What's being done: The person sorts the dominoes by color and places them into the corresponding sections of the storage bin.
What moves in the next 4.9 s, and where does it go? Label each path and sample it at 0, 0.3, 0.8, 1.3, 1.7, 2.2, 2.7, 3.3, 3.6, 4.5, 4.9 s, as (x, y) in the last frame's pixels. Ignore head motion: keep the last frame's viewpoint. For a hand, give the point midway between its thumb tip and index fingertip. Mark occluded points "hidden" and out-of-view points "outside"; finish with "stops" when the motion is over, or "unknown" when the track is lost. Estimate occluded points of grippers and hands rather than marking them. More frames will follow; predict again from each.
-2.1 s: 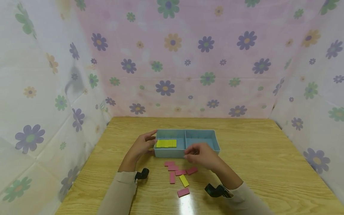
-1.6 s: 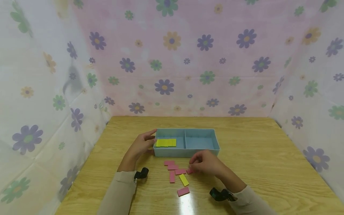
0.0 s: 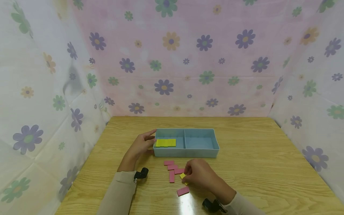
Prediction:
yellow domino: (184, 178) (185, 177) (185, 176) (184, 176) (183, 166) (183, 151) (181, 140) (180, 136) stops
right hand: (187, 180) (188, 180) (188, 180) (187, 178) (186, 167) (186, 150) (184, 140) (183, 135) stops

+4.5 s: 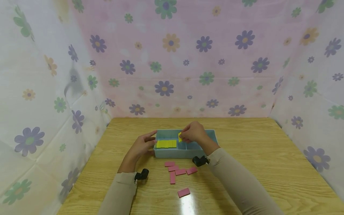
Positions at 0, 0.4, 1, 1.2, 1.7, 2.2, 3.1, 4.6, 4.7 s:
yellow domino: (181, 137) (180, 137) (180, 138) (180, 144) stops
right hand: (183, 136) (182, 136) (183, 136) (183, 136) (181, 128) (172, 126) (170, 127) (220, 132) (219, 134)

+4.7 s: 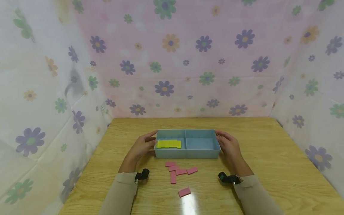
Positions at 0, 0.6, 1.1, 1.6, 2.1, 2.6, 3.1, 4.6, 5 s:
pink domino: (170, 164) (170, 164) (170, 164) (171, 163) (171, 166) (170, 167) (170, 168) (183, 149) (187, 143)
left hand: (160, 136) (160, 134) (158, 155) (173, 165) (175, 167) (176, 169) (175, 169) (185, 147) (191, 142)

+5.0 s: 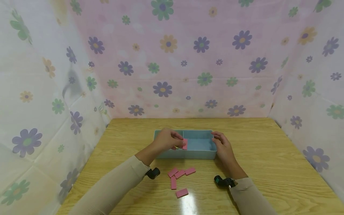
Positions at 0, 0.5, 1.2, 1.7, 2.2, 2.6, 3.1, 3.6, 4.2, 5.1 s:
pink domino: (185, 144) (195, 139) (205, 140) (206, 141) (207, 145) (206, 146) (205, 145) (205, 146) (210, 146) (210, 146)
left hand: (188, 142) (198, 138) (209, 139) (209, 140) (210, 140) (210, 138) (209, 137) (210, 135) (213, 133) (214, 137)

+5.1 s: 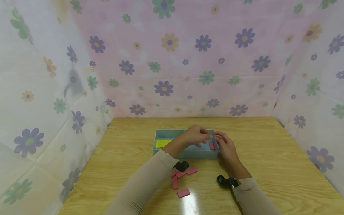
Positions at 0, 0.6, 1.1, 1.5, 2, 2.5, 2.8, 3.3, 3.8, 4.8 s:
pink domino: (191, 171) (191, 171) (191, 171) (191, 171) (192, 171) (194, 171) (194, 171) (194, 170) (194, 170) (200, 154)
left hand: (216, 137) (202, 153) (196, 162) (195, 167) (196, 170) (198, 173) (198, 172) (199, 171) (200, 168) (204, 151)

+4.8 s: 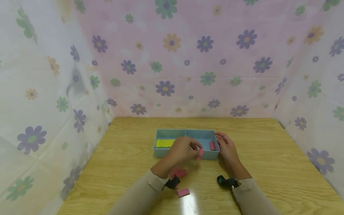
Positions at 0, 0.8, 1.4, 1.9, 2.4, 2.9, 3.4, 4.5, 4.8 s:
pink domino: (200, 154) (202, 137) (207, 133) (207, 135) (208, 140) (208, 142) (208, 146) stops
left hand: (205, 152) (207, 135) (212, 131) (211, 134) (211, 139) (210, 141) (209, 140) (216, 129) (216, 129)

